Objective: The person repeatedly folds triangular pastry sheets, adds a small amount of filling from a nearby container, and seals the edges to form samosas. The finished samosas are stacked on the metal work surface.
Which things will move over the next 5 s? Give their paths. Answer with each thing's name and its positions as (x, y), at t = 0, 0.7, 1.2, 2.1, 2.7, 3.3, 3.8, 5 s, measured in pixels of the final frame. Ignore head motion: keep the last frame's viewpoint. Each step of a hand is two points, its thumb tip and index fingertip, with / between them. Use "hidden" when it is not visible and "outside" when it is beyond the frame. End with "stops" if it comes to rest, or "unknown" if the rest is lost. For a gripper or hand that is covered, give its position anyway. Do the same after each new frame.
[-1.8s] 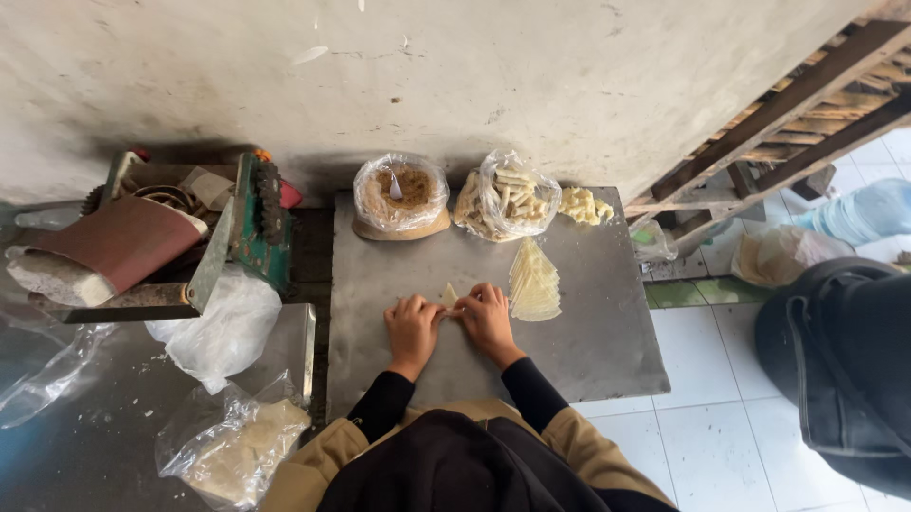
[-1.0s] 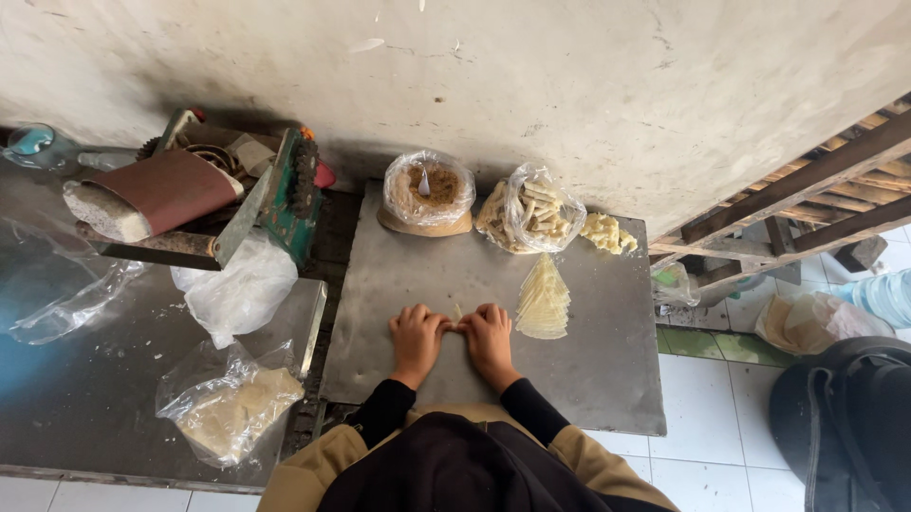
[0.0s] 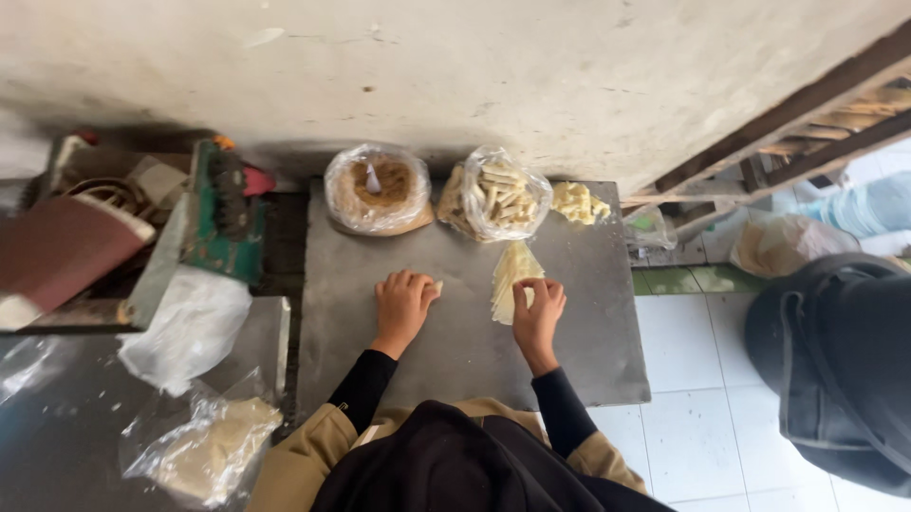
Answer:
small plastic spoon: (372, 179) (372, 179) (372, 179) (372, 179) (379, 179) (387, 178) (379, 188) (432, 265)
triangular pastry sheet: hidden (528, 281) (522, 284) (448, 321) stops
left hand: (439, 288)/(431, 284) (512, 279)/(516, 271) (501, 310)/(498, 306) (438, 307)/(432, 309) (424, 322)/(422, 319) (423, 325)/(421, 319) (425, 327)/(420, 320) (427, 337)/(421, 330)
right hand: (514, 289)/(520, 288) (516, 320)/(515, 313) (513, 315)/(515, 312) (432, 263)/(437, 260) (376, 160)/(370, 153) (387, 170)/(376, 169) (382, 181)/(376, 182) (438, 266)/(438, 263)

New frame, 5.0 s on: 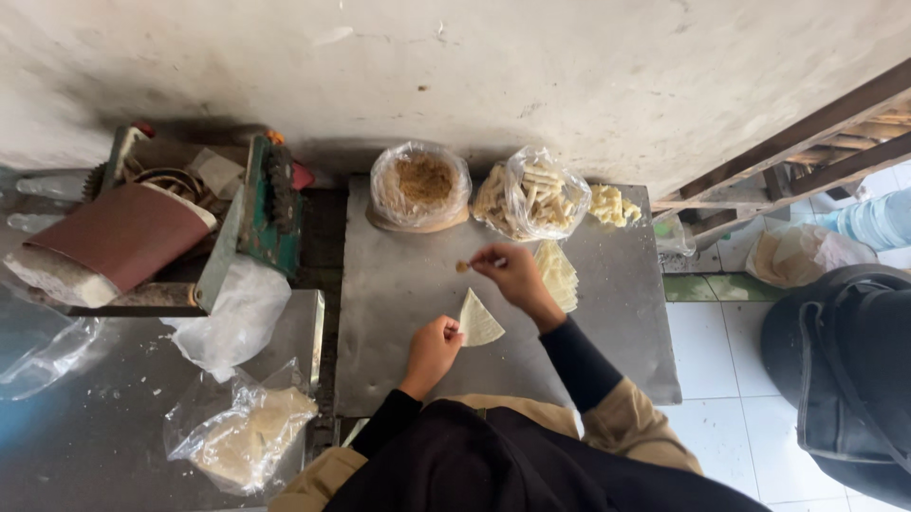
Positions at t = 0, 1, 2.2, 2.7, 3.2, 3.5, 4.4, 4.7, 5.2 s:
small plastic spoon: (468, 265) (476, 335) (418, 179) (486, 319) (475, 335) (480, 335) (421, 187) stops
left hand: (461, 335)/(456, 329) (461, 340)/(456, 333) (456, 333)/(452, 330) (458, 335)/(454, 330) (463, 340)/(460, 331) (462, 336)/(462, 331) (467, 342)/(463, 331) (470, 344)/(469, 338) (470, 357)/(472, 343)
right hand: (477, 266)/(476, 263) (499, 340)/(488, 335) (421, 175)/(420, 171) (500, 320)/(495, 315) (499, 343)/(486, 337) (502, 340)/(491, 337) (497, 347)/(506, 337) (490, 344)/(498, 340) (480, 352)/(479, 337)

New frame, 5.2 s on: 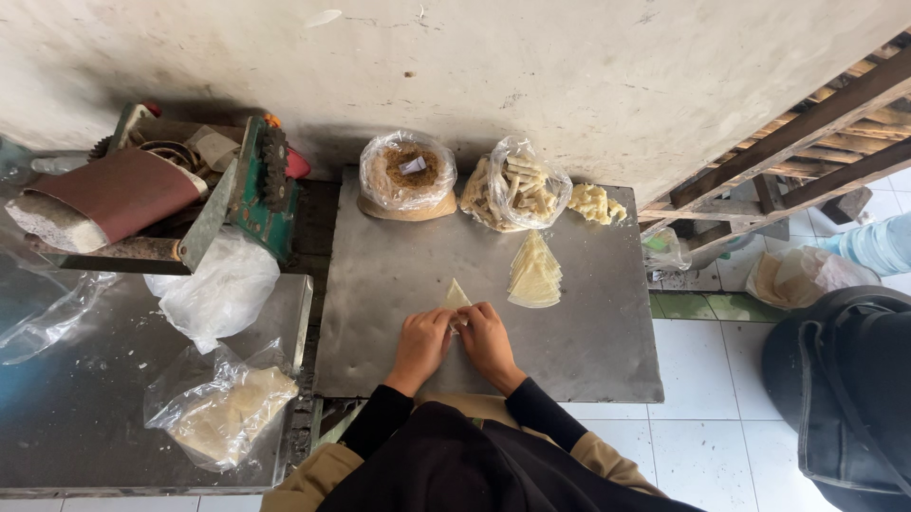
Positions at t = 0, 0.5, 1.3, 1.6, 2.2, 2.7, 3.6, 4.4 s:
triangular pastry sheet: (457, 303) (455, 299) (454, 295) (451, 301) (450, 297) (452, 298) (459, 262) hidden
left hand: (448, 329)/(452, 316) (454, 317)/(448, 317) (454, 308)/(446, 309) (453, 305)/(441, 302) (450, 303)/(442, 305) (453, 302)/(448, 299) (466, 265)/(459, 257) (508, 294)/(505, 288)
right hand: (459, 326)/(459, 312) (459, 314)/(457, 312) (461, 306)/(465, 302) (457, 309)/(467, 301) (457, 302)/(464, 300) (462, 300)/(463, 298) (505, 276)/(509, 276) (515, 300)/(518, 294)

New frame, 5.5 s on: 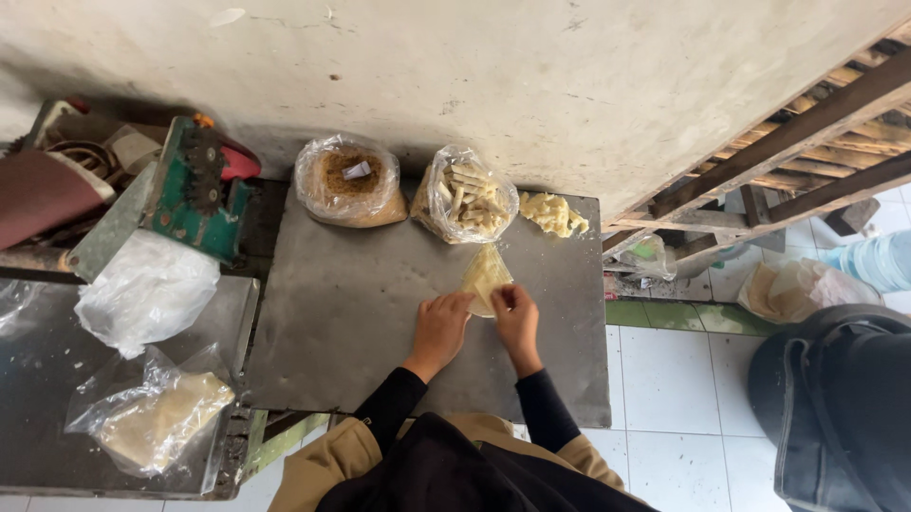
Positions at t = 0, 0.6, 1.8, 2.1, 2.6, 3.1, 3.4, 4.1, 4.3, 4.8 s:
small plastic spoon: (356, 171) (356, 171) (341, 174) (338, 175) (367, 199) (384, 324) (385, 316) (389, 293) (356, 189) (321, 168)
triangular pastry sheet: (485, 284) (411, 289) (380, 320) stops
left hand: (467, 317)/(471, 300) (384, 292)/(404, 304) (352, 323)/(364, 296) (359, 328)/(359, 299) (359, 327)/(358, 306) (362, 335)/(358, 314) (362, 338)/(359, 317) (355, 336)/(360, 319) (360, 337)/(360, 320) (369, 335)/(363, 316)
right hand: (494, 293)/(496, 291) (412, 312)/(404, 306) (334, 173)/(329, 170) (331, 184)/(334, 170) (368, 202)/(366, 196) (392, 325)/(383, 321) (383, 340)/(377, 333) (393, 297)/(390, 290) (353, 197)/(361, 191) (396, 333)/(406, 321)

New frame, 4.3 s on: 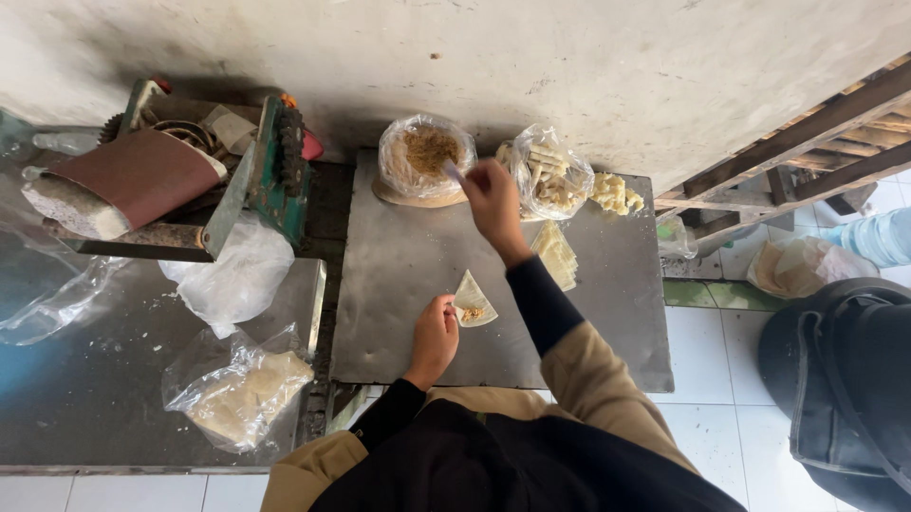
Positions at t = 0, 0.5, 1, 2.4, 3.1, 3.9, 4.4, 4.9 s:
small plastic spoon: (453, 171) (423, 148) stops
left hand: (451, 314)/(451, 298) (462, 312)/(455, 294) (465, 312)/(460, 306) (470, 318)/(463, 310) (468, 310)/(461, 306) (460, 297)/(453, 295) (462, 294)/(453, 293) (464, 286)/(456, 285)
right hand: (462, 178)/(469, 171) (491, 310)/(499, 299) (490, 318)/(499, 312) (472, 309)/(473, 307) (475, 310)/(478, 306) (477, 298)/(484, 295) (477, 291)/(483, 288) (480, 287)/(480, 284)

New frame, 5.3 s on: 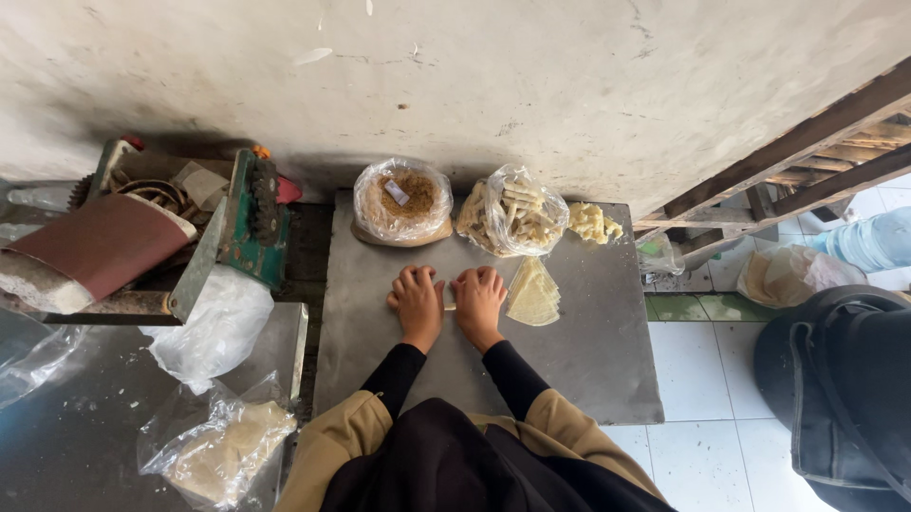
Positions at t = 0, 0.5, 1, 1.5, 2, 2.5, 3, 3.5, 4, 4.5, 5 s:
triangular pastry sheet: (448, 302) (549, 241) hidden hidden hidden hidden hidden hidden hidden hidden hidden
triangular pastry sheet: hidden hidden (534, 291) (534, 288) (533, 287) (565, 262) (470, 329) (455, 324) stops
left hand: (441, 282)/(431, 272) (470, 306)/(464, 294) (511, 314)/(509, 313) (511, 307)/(516, 298) (520, 309)/(515, 300) (520, 316)/(517, 313) (459, 318)/(456, 319) (441, 326)/(435, 323) (439, 326)/(431, 328) stops
right hand: (452, 284)/(459, 280) (551, 251)/(553, 246) (523, 327)/(525, 311) (529, 314)/(532, 311) (531, 309)/(534, 307) (583, 261)/(584, 262) (467, 299)/(466, 293) (380, 189)/(396, 183) (406, 184)/(399, 176) (411, 189)/(404, 186) (395, 180)/(393, 179)

